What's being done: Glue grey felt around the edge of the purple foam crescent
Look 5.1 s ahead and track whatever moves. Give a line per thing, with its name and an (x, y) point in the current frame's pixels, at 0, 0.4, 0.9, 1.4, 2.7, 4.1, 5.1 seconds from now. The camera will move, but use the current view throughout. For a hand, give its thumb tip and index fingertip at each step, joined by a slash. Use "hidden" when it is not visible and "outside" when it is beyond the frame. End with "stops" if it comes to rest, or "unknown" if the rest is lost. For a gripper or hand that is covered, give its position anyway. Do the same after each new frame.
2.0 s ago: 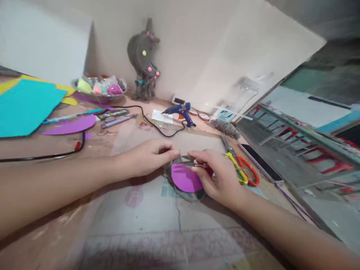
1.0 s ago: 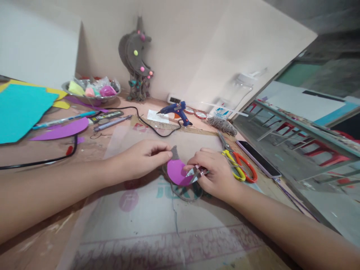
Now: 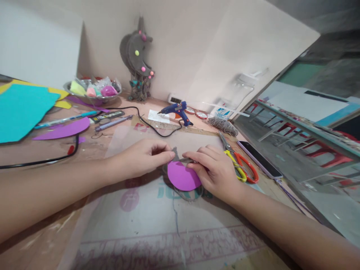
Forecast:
small metal thread snips: (188, 160) (188, 160) (187, 162) (187, 162) (185, 163) (186, 163) (193, 172)
right hand: (190, 164)/(184, 157) (188, 164)/(184, 157) (187, 165)/(184, 159) (188, 164)/(185, 159) (186, 167)/(183, 162) (186, 167)/(183, 161) (195, 168)/(190, 169)

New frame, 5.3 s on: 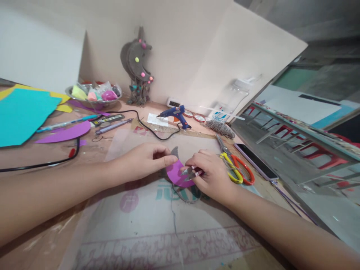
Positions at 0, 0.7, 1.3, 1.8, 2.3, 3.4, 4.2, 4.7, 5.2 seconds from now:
purple foam crescent with grey-wrapped tip: (176, 174) (176, 175) (176, 174) (179, 181) (180, 183) (181, 185) stops
small metal thread snips: (190, 173) (190, 173) (190, 174) (192, 176) (191, 176) (190, 168) (182, 168) (180, 168) (179, 169)
left hand: (177, 158)/(166, 167) (175, 160)/(163, 167) (174, 156)/(168, 164) (176, 166)/(166, 170) (177, 161)/(168, 168) (175, 160)/(167, 168) stops
right hand: (190, 169)/(187, 171) (189, 168)/(186, 170) (188, 169)/(186, 170) (192, 173)/(183, 172) (188, 172)/(184, 176) (187, 173)/(184, 162) (181, 173)/(179, 166) stops

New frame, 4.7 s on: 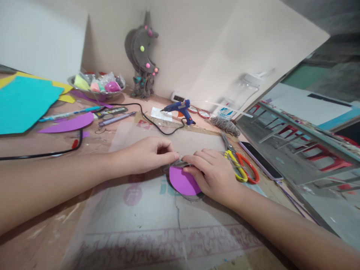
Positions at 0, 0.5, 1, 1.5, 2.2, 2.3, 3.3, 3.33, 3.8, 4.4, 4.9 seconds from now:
purple foam crescent with grey-wrapped tip: (183, 182) (184, 182) (191, 172) (191, 173) (187, 173) (187, 175) (187, 180) (187, 180) (185, 179) (194, 177) (194, 189)
small metal thread snips: (184, 164) (184, 164) (210, 130) (205, 130) (192, 149) (192, 149) (197, 162) (197, 162) (197, 162) (224, 142) (199, 156)
left hand: (178, 157)/(169, 162) (179, 156)/(169, 162) (179, 149)/(171, 156) (181, 147)/(171, 155) (179, 147)/(173, 154) (178, 148)/(172, 155) (180, 157)/(175, 163) (180, 157)/(174, 162) (179, 158)/(174, 163) (178, 153)/(178, 156) (171, 152)/(180, 153)
right hand: (185, 168)/(183, 162) (185, 168)/(183, 162) (211, 135)/(205, 132) (208, 135)/(202, 132) (195, 156)/(188, 145) (193, 155)/(185, 145) (181, 161)/(183, 166) (182, 160)/(182, 165) (181, 162)/(182, 165) (204, 138)/(200, 146) (184, 160)/(186, 166)

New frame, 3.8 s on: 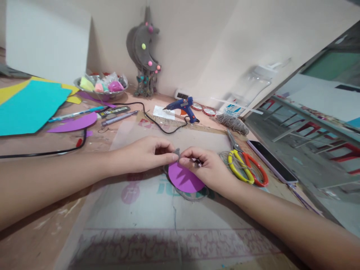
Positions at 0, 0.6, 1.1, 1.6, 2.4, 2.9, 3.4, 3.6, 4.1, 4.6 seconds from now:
purple foam crescent with grey-wrapped tip: (184, 179) (192, 178) (192, 190) (174, 186) (168, 183) (167, 186) (163, 193) (162, 194) (162, 194) (160, 196)
small metal thread snips: (197, 162) (226, 141) (199, 156) (202, 156) (201, 159) (200, 161) (186, 159) (184, 160) (184, 160) (183, 163)
left hand: (177, 158)/(173, 162) (176, 152)/(176, 156) (170, 151)/(179, 152) (177, 154)/(169, 160) (175, 154)/(169, 160) (177, 148)/(166, 161) (176, 150)/(164, 162) (177, 152)/(165, 164) (177, 153)/(166, 166) (178, 156)/(166, 167)
right hand: (180, 161)/(182, 165) (204, 137)/(200, 145) (182, 160)/(186, 166) (186, 154)/(188, 162) (185, 157)/(190, 167) (183, 159)/(188, 170) (188, 165)/(184, 157) stops

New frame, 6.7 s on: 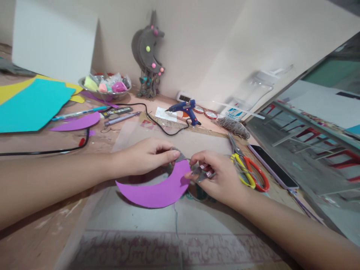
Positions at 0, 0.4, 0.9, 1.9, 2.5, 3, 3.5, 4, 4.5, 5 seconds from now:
purple foam crescent with grey-wrapped tip: (164, 193) (168, 186) (169, 188) (169, 189) (168, 193) (165, 198) (162, 198) stops
small metal thread snips: (201, 173) (204, 168) (204, 166) (203, 166) (202, 168) (189, 161) (186, 163) (185, 165) (187, 162) (185, 164)
left hand: (181, 155)/(169, 166) (181, 157)/(170, 164) (174, 159)/(169, 165) (174, 155)/(168, 165) (178, 150)/(168, 161) (178, 153)/(169, 163) stops
right hand: (185, 175)/(191, 166) (186, 165)/(190, 173) (188, 164)/(191, 173) (186, 163)/(189, 172) (186, 165)/(190, 172) (191, 164)/(189, 159) (189, 166)/(187, 161) (188, 167)/(187, 162) (191, 166)/(189, 159) (188, 168)/(186, 163)

